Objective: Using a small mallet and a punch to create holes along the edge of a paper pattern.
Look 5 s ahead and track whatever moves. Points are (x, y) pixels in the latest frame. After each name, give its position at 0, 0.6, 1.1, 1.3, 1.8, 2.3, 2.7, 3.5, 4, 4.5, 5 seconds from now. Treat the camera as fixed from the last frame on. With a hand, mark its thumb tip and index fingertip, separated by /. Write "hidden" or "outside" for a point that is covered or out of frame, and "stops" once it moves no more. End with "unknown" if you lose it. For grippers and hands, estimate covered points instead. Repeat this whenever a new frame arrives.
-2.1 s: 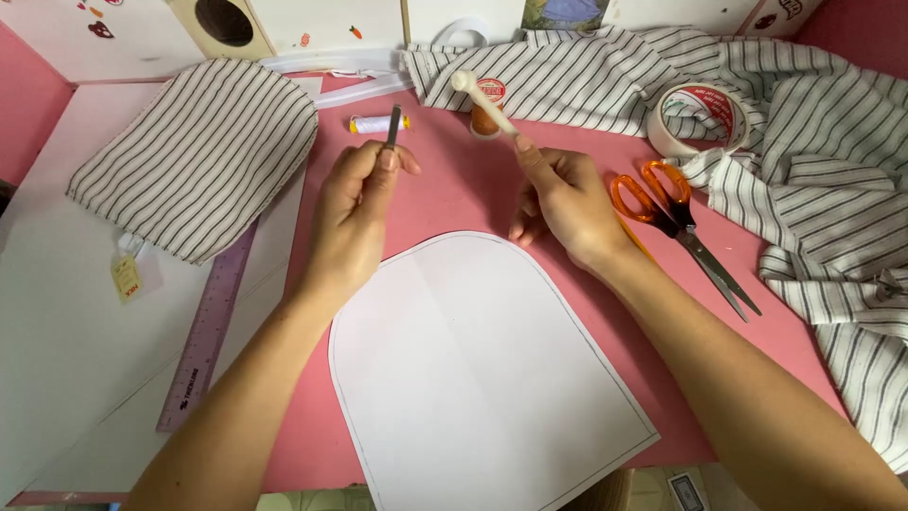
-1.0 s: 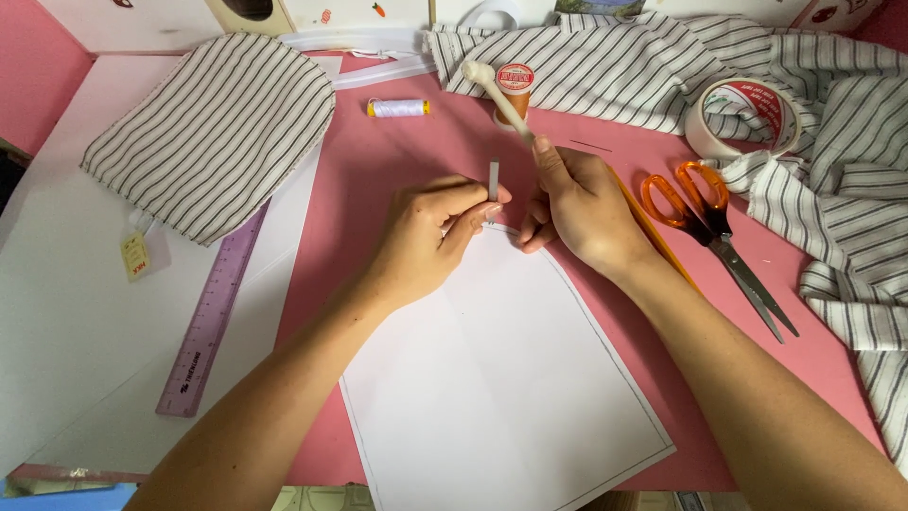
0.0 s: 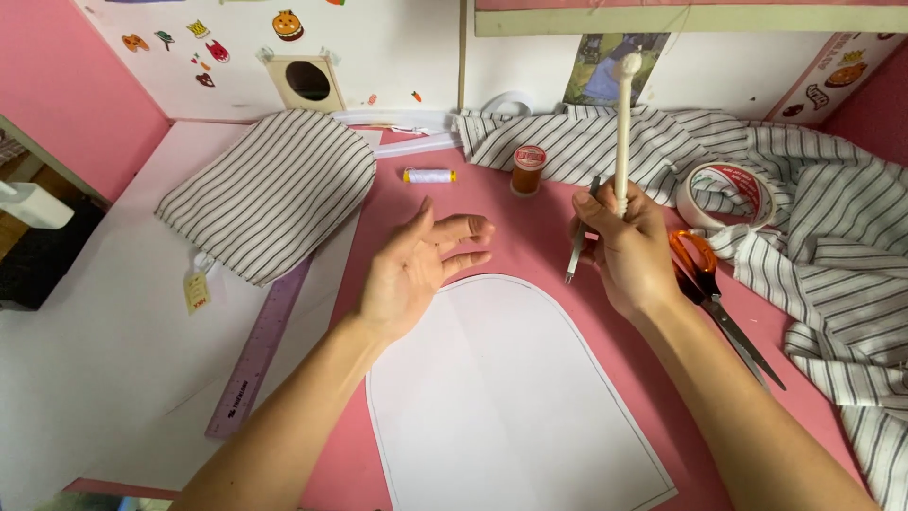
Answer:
small white mallet: (624, 135) (616, 139) (582, 154) (578, 155) (579, 153) (563, 165) (575, 171) (565, 167) (616, 145) (583, 178) (620, 184)
slim metal pronged punch: (582, 231) (582, 235) (558, 248) (556, 249) (559, 249) (533, 253) (497, 239) (516, 252) (519, 251) stops
left hand: (427, 205)/(488, 223) (410, 189)/(367, 264) (418, 198)/(443, 199) (401, 193)/(445, 192) (398, 185)/(465, 196) (531, 285)/(532, 256) (509, 260)/(514, 255) (512, 266)/(517, 272) (515, 264)/(496, 287) (524, 270)/(494, 289) (521, 269)/(501, 287)
right hand: (572, 189)/(607, 215) (572, 194)/(605, 215) (549, 210)/(579, 233) (545, 214)/(577, 235) (549, 212)/(580, 234) (525, 227)/(558, 255) (612, 191)/(578, 240) (602, 189)/(572, 242) (668, 152)/(638, 223) (614, 169)/(645, 233) (627, 185)/(660, 226)

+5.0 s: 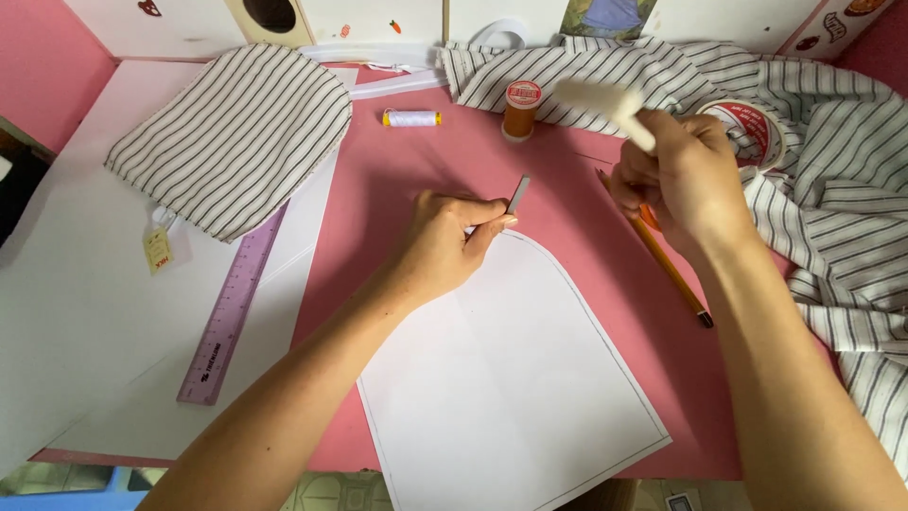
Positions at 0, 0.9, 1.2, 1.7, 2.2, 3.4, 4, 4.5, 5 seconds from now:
small white mallet: (624, 116) (532, 151) (533, 153) (548, 133) (558, 146) (526, 165) (635, 94) (544, 159) (508, 173)
slim metal pronged punch: (516, 200) (502, 191) (507, 197) (508, 198) (505, 197) (498, 192) (500, 194) (498, 196) (476, 175)
left hand: (513, 216)/(492, 237) (501, 211)/(508, 217) (498, 217)/(509, 221) (501, 216)/(509, 219) (502, 217)/(498, 229) (489, 214)/(498, 214) (498, 214)/(499, 220) (492, 213)/(499, 223) (481, 200)/(491, 202)
right hand: (632, 118)/(668, 163) (556, 150)/(583, 199) (552, 147)/(571, 194) (573, 127)/(579, 178) (608, 128)/(612, 196) (542, 156)/(584, 209) (655, 129)/(667, 172) (608, 148)/(626, 217) (549, 162)/(566, 217)

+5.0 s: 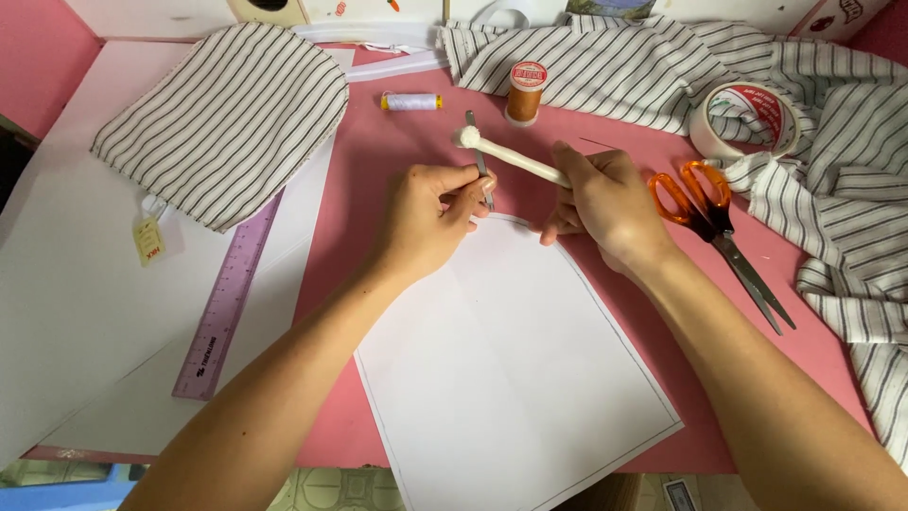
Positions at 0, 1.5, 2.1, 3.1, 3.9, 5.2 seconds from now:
small white mallet: (514, 158) (564, 141) (615, 82) (531, 147) (553, 143) (573, 114)
slim metal pronged punch: (480, 160) (502, 179) (497, 177) stops
left hand: (484, 186)/(495, 189) (499, 200)/(476, 224) (486, 200)/(499, 200) (488, 199)/(491, 214) (488, 203)/(499, 209) (483, 195)/(489, 209)
right hand: (556, 147)/(574, 204) (624, 113)/(621, 191) (609, 106)/(634, 169) (543, 148)/(578, 204) (623, 112)/(653, 191) (584, 148)/(604, 199)

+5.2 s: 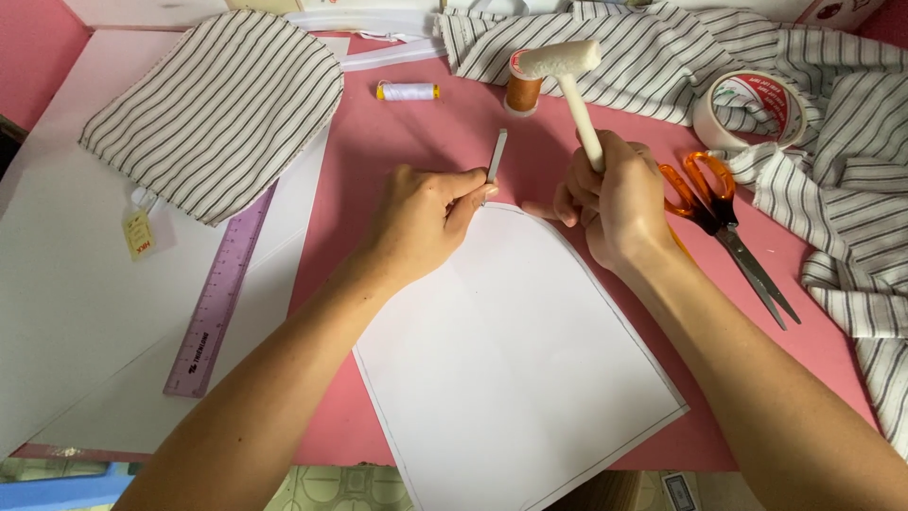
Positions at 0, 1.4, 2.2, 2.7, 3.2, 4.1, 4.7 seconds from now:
small white mallet: (575, 102) (535, 127) (543, 129) (544, 129) (544, 127) (580, 94) (673, 56)
slim metal pronged punch: (494, 165) (470, 154) (481, 160) (487, 163) stops
right hand: (586, 138)/(606, 191) (571, 121)/(589, 193) (567, 121)/(589, 193) (564, 123)/(593, 193) (564, 121)/(592, 191) (611, 99)/(617, 146) (657, 70)/(663, 145)

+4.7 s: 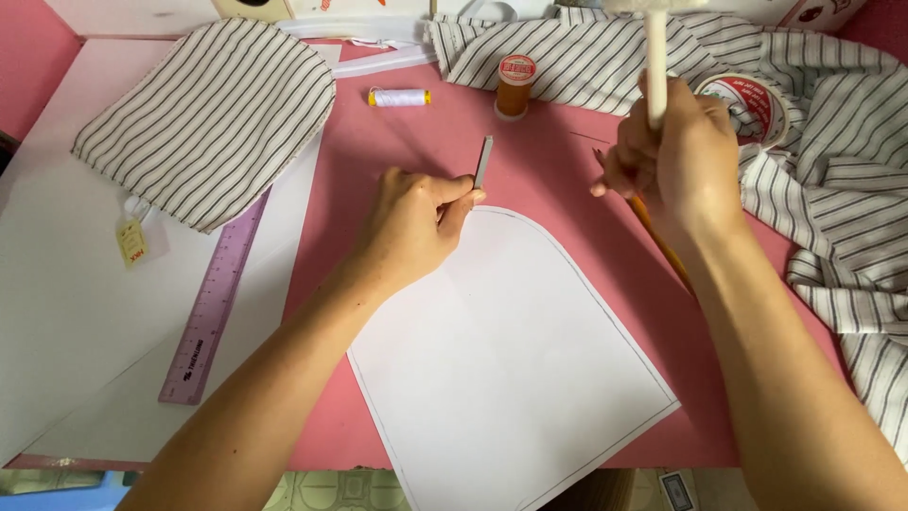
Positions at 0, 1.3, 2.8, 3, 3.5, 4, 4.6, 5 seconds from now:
small white mallet: (657, 60) (542, 112) (547, 129) (554, 104) (508, 144) (516, 138) (513, 137) (523, 131)
slim metal pronged punch: (481, 169) (465, 164) (477, 172) (465, 169) (462, 166) (471, 167) stops
left hand: (469, 196)/(477, 199) (463, 189)/(470, 204) (468, 196)/(458, 216) (463, 195)/(461, 218) (459, 190)/(460, 211) (464, 193)/(464, 208) (461, 194)/(465, 204) (464, 197)/(467, 195)
right hand: (642, 74)/(650, 147) (561, 120)/(585, 184) (597, 96)/(606, 188) (575, 113)/(586, 191) (537, 133)/(567, 195) (544, 125)/(569, 193) (542, 126)/(562, 194) (549, 122)/(572, 192)

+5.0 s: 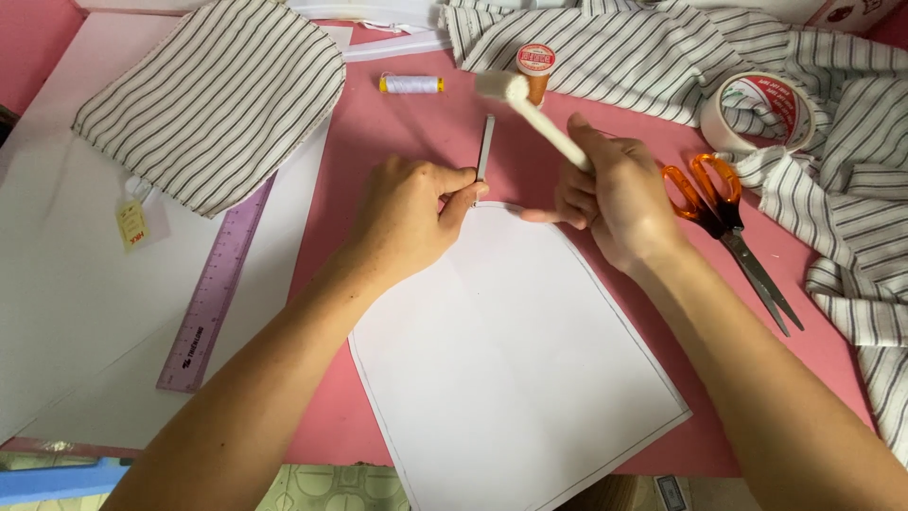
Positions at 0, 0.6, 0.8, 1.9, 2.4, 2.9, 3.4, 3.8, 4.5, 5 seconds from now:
small white mallet: (541, 122) (624, 86) (590, 66) (598, 60) (550, 78) (573, 56) (529, 76) (521, 80) (517, 84) (508, 88)
slim metal pronged punch: (482, 158) (483, 163) (485, 158) (471, 147) (513, 199) (490, 170) (494, 171) (501, 173) (509, 173) (502, 188)
left hand: (475, 189)/(477, 187) (469, 197)/(476, 198) (474, 189)/(478, 205) (489, 169)/(484, 152) (519, 224)/(513, 208) (495, 200)/(499, 181) (492, 197)/(499, 195) (496, 193)/(505, 198) (497, 196)/(491, 208) (497, 173)/(496, 182)
right hand: (569, 113)/(590, 188) (631, 86)/(650, 167) (626, 68)/(617, 166) (569, 118)/(603, 164) (510, 174)/(550, 180) (578, 105)/(561, 164) (561, 123)/(548, 178) (555, 128)/(543, 186) (524, 124)/(541, 180) (506, 135)/(533, 181)

